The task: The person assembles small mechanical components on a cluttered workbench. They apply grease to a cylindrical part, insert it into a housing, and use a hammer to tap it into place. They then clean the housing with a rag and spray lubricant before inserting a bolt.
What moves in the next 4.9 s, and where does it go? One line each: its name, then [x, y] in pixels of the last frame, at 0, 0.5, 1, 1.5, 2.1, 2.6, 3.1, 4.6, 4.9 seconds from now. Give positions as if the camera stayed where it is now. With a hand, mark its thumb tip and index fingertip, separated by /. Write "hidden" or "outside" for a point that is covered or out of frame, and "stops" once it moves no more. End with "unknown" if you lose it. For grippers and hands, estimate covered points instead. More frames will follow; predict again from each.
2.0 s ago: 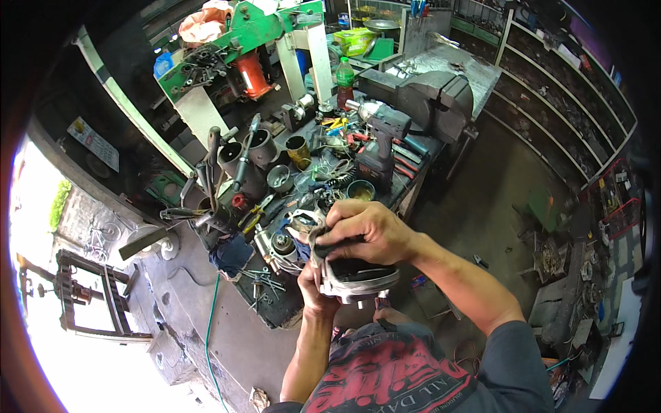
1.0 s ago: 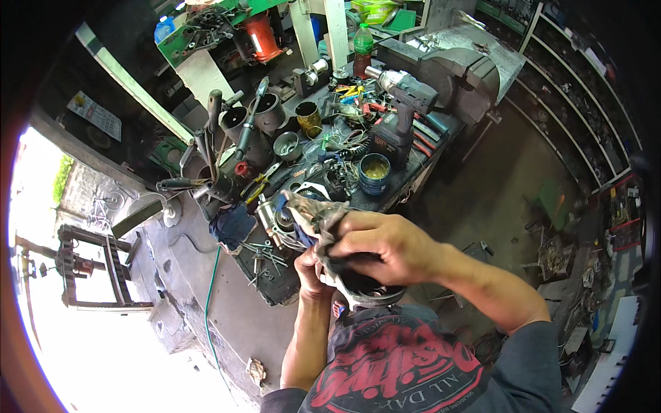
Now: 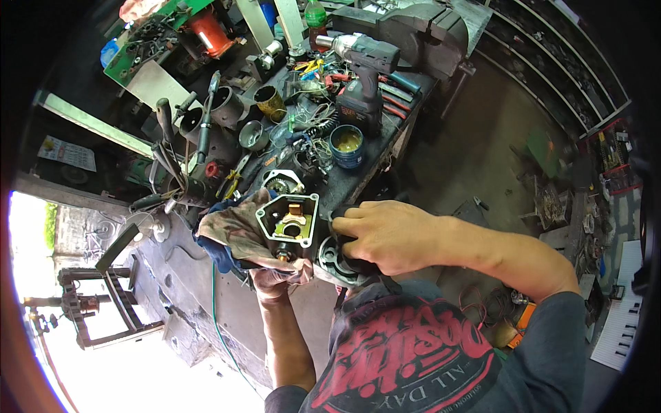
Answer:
aluminium starter motor housing: [305, 233] [327, 244] [320, 242] [321, 243] [326, 250] [323, 254] [347, 241] [349, 251] [380, 266]
black and beige rag: [353, 253] [382, 270] [335, 220] [353, 245] [341, 245] [371, 251] [385, 238] [310, 216] [327, 211]
blue and tan rag: [236, 235] [281, 270] [283, 248] [295, 254] [305, 261] [265, 277] [307, 250] [305, 246] [329, 254]
left hand: [286, 269]/[279, 255] [300, 272]/[284, 232] [305, 264]/[293, 218] [324, 275]/[304, 211] [331, 280]/[307, 222] [306, 284]/[276, 226] [307, 252]/[275, 212] [321, 251]/[325, 233] [339, 252]/[348, 238]
right hand: [369, 259]/[362, 253] [362, 231]/[354, 233] [352, 240]/[327, 224] [376, 256]/[340, 235] [351, 277]/[340, 249] [364, 255]/[367, 225] [396, 237]/[376, 216] [330, 228]/[318, 210] [339, 208]/[319, 207]

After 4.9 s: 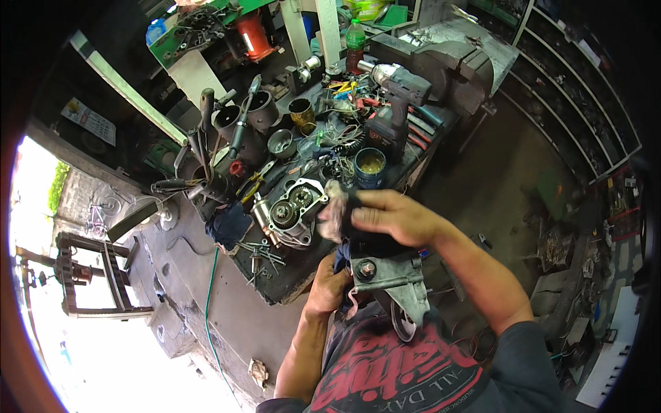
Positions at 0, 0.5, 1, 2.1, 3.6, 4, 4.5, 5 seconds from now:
aluminium starter motor housing: [388, 281] [383, 282] [381, 262] [376, 260] [378, 212] [385, 210] [390, 211] [384, 205]
black and beige rag: [349, 222] [373, 264] [340, 201] [413, 233] [438, 226] [406, 231] [392, 209] [389, 245]
blue and tan rag: [343, 263] [336, 250] [330, 246] [281, 198] [368, 258] [370, 250] [360, 252] [357, 238]
left hand: [353, 262]/[362, 252] [345, 257]/[358, 247] [331, 241]/[340, 232] [293, 212]/[303, 184] [365, 238]/[372, 230] [366, 229]/[371, 221] [344, 222]/[360, 213] [345, 214]/[360, 201]
right hand: [361, 221]/[342, 218] [379, 254]/[357, 235] [346, 211]/[360, 205] [403, 236]/[385, 234] [441, 217]/[441, 206] [414, 247]/[410, 235] [411, 214]/[419, 205] [390, 258]/[399, 259]

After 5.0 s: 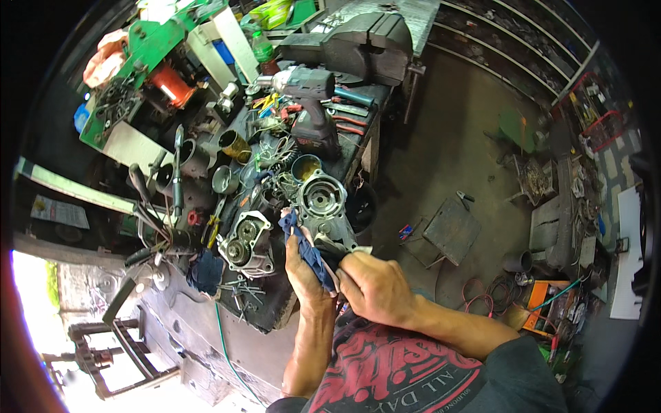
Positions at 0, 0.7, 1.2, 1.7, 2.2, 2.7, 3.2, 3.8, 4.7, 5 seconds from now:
aluminium starter motor housing: [325, 212] [320, 202] [314, 206] [321, 211] [332, 239] [333, 247] [306, 225] [285, 212] [326, 181] [295, 224]
black and beige rag: [336, 253] [306, 231] [308, 246] [335, 209] [296, 213] [304, 218] [353, 258] [323, 246] [369, 208] [364, 136]
blue and tan rag: [310, 253] [309, 259] [284, 231] [302, 253] [314, 265] [313, 274] [286, 269] [276, 274] [292, 221] [274, 272]
left hand: [289, 235]/[301, 216] [283, 235]/[300, 213] [271, 228]/[294, 214] [273, 225]/[294, 223] [291, 237]/[314, 235] [286, 238]/[311, 235] [268, 244]/[273, 219] [298, 249]/[276, 239] [272, 223]/[252, 195] [251, 246]/[244, 220]
right hand: [342, 266]/[351, 264] [329, 244]/[318, 229] [331, 242]/[313, 226] [348, 245]/[339, 233] [323, 211]/[318, 206] [338, 213]/[331, 209] [352, 217]/[348, 215] [317, 257]/[315, 245] [347, 235]/[346, 187] [366, 185]/[349, 150]

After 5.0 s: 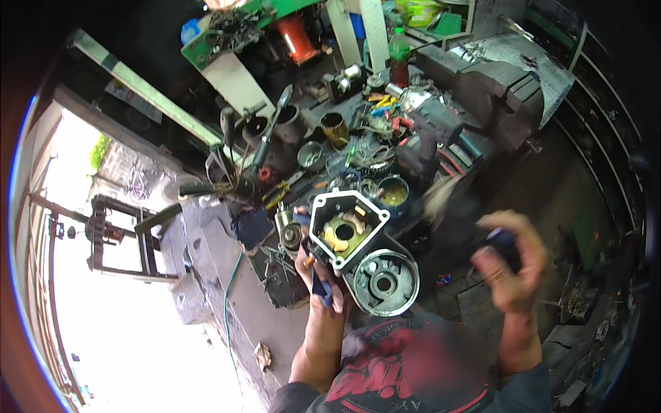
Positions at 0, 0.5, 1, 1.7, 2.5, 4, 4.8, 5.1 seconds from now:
aluminium starter motor housing: [359, 248] [341, 220] [314, 207] [325, 185] [327, 187] [358, 162] [306, 188] [347, 143]
black and beige rag: [465, 225] [386, 258] [378, 254] [345, 159] stops
blue and tan rag: [318, 279] [311, 243] [287, 221] [275, 227] [299, 240] [310, 143] [321, 178] [321, 178]
left hand: [310, 249]/[315, 215] [309, 212]/[315, 196] [284, 200]/[289, 177] [244, 200]/[257, 181] [302, 213]/[284, 196] [302, 146]/[300, 138] [259, 247]/[258, 238] [264, 287]/[262, 285]
right hand: [441, 275]/[446, 238] [347, 247]/[352, 249] [359, 239]/[354, 225] [339, 224]/[335, 160] [351, 214]/[326, 158] [370, 200]/[366, 160] [324, 212]/[314, 176] [374, 162]/[350, 140]

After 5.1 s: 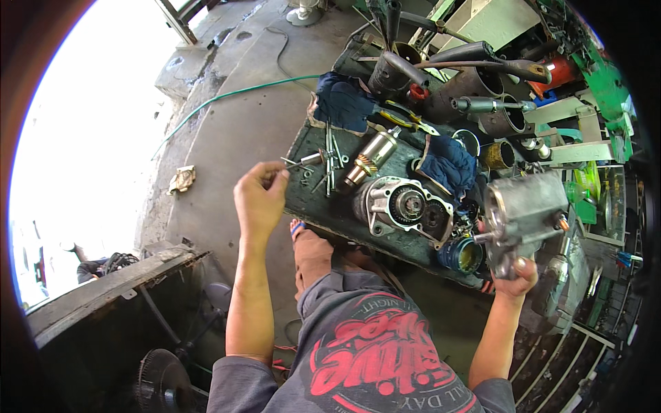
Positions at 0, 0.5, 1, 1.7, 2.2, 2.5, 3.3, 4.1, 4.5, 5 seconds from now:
aluminium starter motor housing: [522, 217] [502, 255] [505, 262] [493, 265] [485, 265] [486, 264] [486, 256] [488, 259] stops
round metal washer: hidden hidden [312, 181] [484, 282] [470, 287] [463, 291] [463, 280] [454, 285] stops
left hand: [293, 174]/[292, 168] [331, 191]/[330, 186] [324, 188]/[318, 181] [456, 273]/[483, 276] [450, 285]/[466, 281] [444, 287]/[460, 283] [459, 295]/[477, 267] [448, 290]/[465, 263] [452, 292]/[465, 263] [454, 292]/[460, 262]
right hand: [518, 264]/[518, 211] [507, 295]/[499, 233] [517, 298]/[496, 241] [506, 301]/[492, 248] [496, 300]/[482, 253] [495, 301]/[482, 256] [484, 298]/[469, 256] [485, 308]/[465, 254] [485, 312]/[468, 256] [481, 313]/[467, 260]

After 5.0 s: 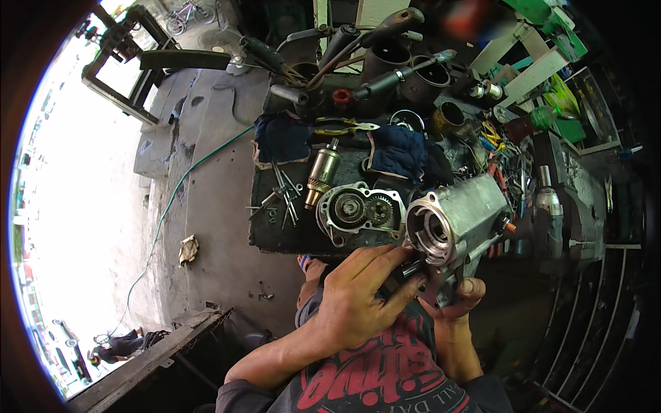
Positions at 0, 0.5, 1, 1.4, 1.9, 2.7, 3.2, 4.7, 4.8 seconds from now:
aluminium starter motor housing: [456, 232] [456, 228] [457, 225] [455, 227] [451, 226] [448, 221] [446, 221] [454, 179] [453, 194]
round metal washer: [409, 268] [408, 267] [407, 260] [406, 263] [403, 266] [408, 257] [404, 255] [418, 236] [432, 247]
left hand: [417, 278]/[409, 247] [415, 279]/[402, 239] [417, 275]/[396, 233] [411, 279]/[401, 238] [406, 279]/[404, 244] [409, 265]/[394, 238] [406, 260]/[394, 237] [422, 247]/[406, 223] [430, 266]/[409, 240]
right hand: [465, 287]/[432, 238] [463, 283]/[429, 231] [463, 279]/[432, 226] [457, 280]/[430, 228] [455, 280]/[430, 228] [453, 275]/[426, 224] [449, 275]/[426, 221] [478, 230]/[441, 179] [494, 224]/[432, 192]

